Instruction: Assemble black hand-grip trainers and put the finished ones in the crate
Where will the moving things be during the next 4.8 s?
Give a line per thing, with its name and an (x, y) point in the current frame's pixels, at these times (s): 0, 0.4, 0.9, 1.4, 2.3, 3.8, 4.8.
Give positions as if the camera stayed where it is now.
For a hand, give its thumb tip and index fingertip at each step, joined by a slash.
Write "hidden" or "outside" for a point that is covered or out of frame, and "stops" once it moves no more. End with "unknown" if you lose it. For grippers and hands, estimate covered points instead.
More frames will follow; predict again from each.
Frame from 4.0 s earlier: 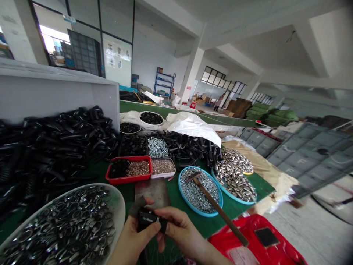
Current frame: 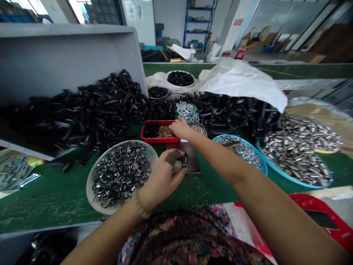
black hand-grip trainer, built on its main handle: (181, 160) (184, 161) (184, 161) (185, 160) hidden (173, 158) (177, 153)
wooden-handled hammer: (234, 147) (234, 147) (234, 147) (248, 165) (251, 166) (254, 166) (254, 166)
right hand: (172, 130)/(172, 132) (186, 146)/(186, 148) (186, 154)/(186, 156) (238, 159)/(240, 154) (250, 155)/(249, 150) (183, 156)/(183, 152) (230, 129)/(222, 127)

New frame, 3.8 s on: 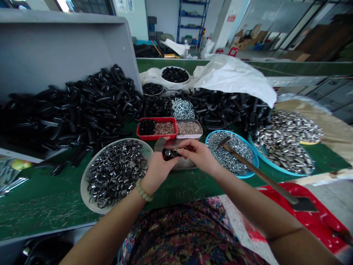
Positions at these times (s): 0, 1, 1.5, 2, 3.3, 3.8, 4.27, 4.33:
black hand-grip trainer, built on its main handle: (170, 154) (174, 149) (178, 154) hidden (179, 158) (175, 160) stops
black curved second grip handle: hidden hidden (246, 119) (207, 180) (174, 149) stops
left hand: (181, 156)/(170, 137) (182, 141)/(179, 142) (177, 143)/(176, 149) unknown
right hand: (180, 151)/(180, 147) (224, 124)/(217, 122) (243, 114)/(246, 110) (191, 150)/(194, 163) (171, 126)/(171, 128) (170, 126)/(169, 126) (193, 148)/(192, 150) (194, 150)/(193, 152)

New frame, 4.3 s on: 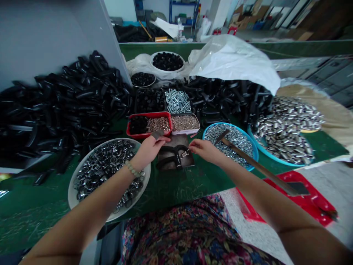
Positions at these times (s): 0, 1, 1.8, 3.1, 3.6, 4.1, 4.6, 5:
black hand-grip trainer, built on its main handle: (170, 160) (179, 160) (177, 156) (170, 156) (170, 156) (174, 151) stops
black curved second grip handle: (170, 149) (170, 149) (170, 149) (170, 149) (170, 149) (180, 163) stops
wooden-handled hammer: (249, 160) (240, 153) (203, 155) (249, 158) stops
left hand: (165, 140)/(169, 135) (178, 153)/(181, 153) (174, 162)/(177, 154) (182, 122)/(179, 124) (180, 127)/(180, 127) (175, 151)/(172, 149) (172, 154)/(171, 155) (174, 158)/(173, 157)
right hand: (191, 148)/(189, 150) (229, 145)/(231, 140) (198, 151)/(197, 149) (187, 122)/(188, 121) (185, 122)/(185, 123) (184, 131)/(182, 131) (179, 141)/(178, 142) (180, 145)/(178, 147)

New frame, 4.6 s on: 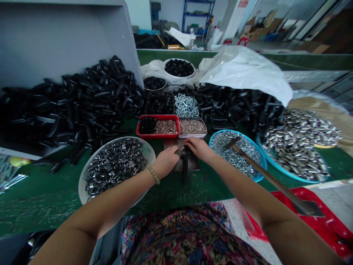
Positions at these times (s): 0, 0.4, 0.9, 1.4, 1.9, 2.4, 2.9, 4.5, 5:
wooden-handled hammer: (257, 166) (257, 166) (253, 164) (209, 148) (203, 147) (206, 153) (228, 163) (221, 168) (217, 169)
left hand: (179, 156)/(177, 157) (180, 160)/(179, 159) (178, 162)/(179, 157) (178, 162)/(180, 156) (178, 163)/(181, 157) (187, 124)/(185, 126) (192, 124)/(189, 126) (182, 157)/(182, 155) (181, 158)/(182, 157)
right hand: (186, 144)/(185, 145) (186, 148)/(184, 149) (244, 158)/(246, 151) (202, 151)/(196, 139) (202, 149)/(197, 139) (203, 155)/(198, 143) (222, 157)/(220, 147) (214, 163)/(211, 153) (211, 165)/(207, 155)

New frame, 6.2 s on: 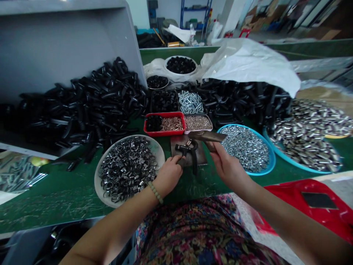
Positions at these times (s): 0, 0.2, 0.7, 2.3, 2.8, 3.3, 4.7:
black hand-grip trainer, built on its main handle: (186, 150) (186, 151) (184, 151) (161, 149) (80, 188) (79, 185) (79, 185)
black curved second grip handle: (195, 160) (195, 159) (196, 157) (170, 157) (81, 199) (86, 190) (86, 190)
wooden-handled hammer: (215, 152) (213, 150) (260, 162) stops
silver bolt: hidden hidden hidden hidden hidden (204, 115) (187, 169)
left hand: (183, 169)/(186, 161) (176, 152)/(177, 148) (161, 116)/(163, 117) (159, 159)/(161, 158) (84, 171)/(81, 178) (165, 107)/(168, 106) (182, 178)/(186, 173)
right hand: (206, 156)/(200, 143) (216, 155)/(211, 144) (209, 152)/(216, 152) (175, 150)/(168, 142) (199, 106)/(196, 107) (201, 115)/(199, 115) (187, 180)/(185, 165)

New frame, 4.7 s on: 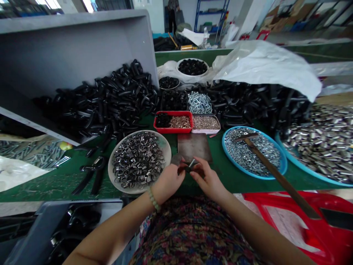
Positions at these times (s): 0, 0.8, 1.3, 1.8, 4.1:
silver bolt: (192, 163) (193, 164) (277, 164) (273, 163) (203, 153)
small black adjustment knob: (187, 169) (190, 161) (284, 165) (279, 165) (210, 159)
left hand: (187, 171)/(191, 167) (193, 159)/(189, 156) (239, 149)/(237, 149) (246, 155)/(242, 157) (107, 124)/(112, 118)
right hand: (191, 173)/(190, 160) (202, 175)/(192, 171) (282, 168)/(286, 162) (279, 168)/(280, 162) (210, 160)/(208, 155)

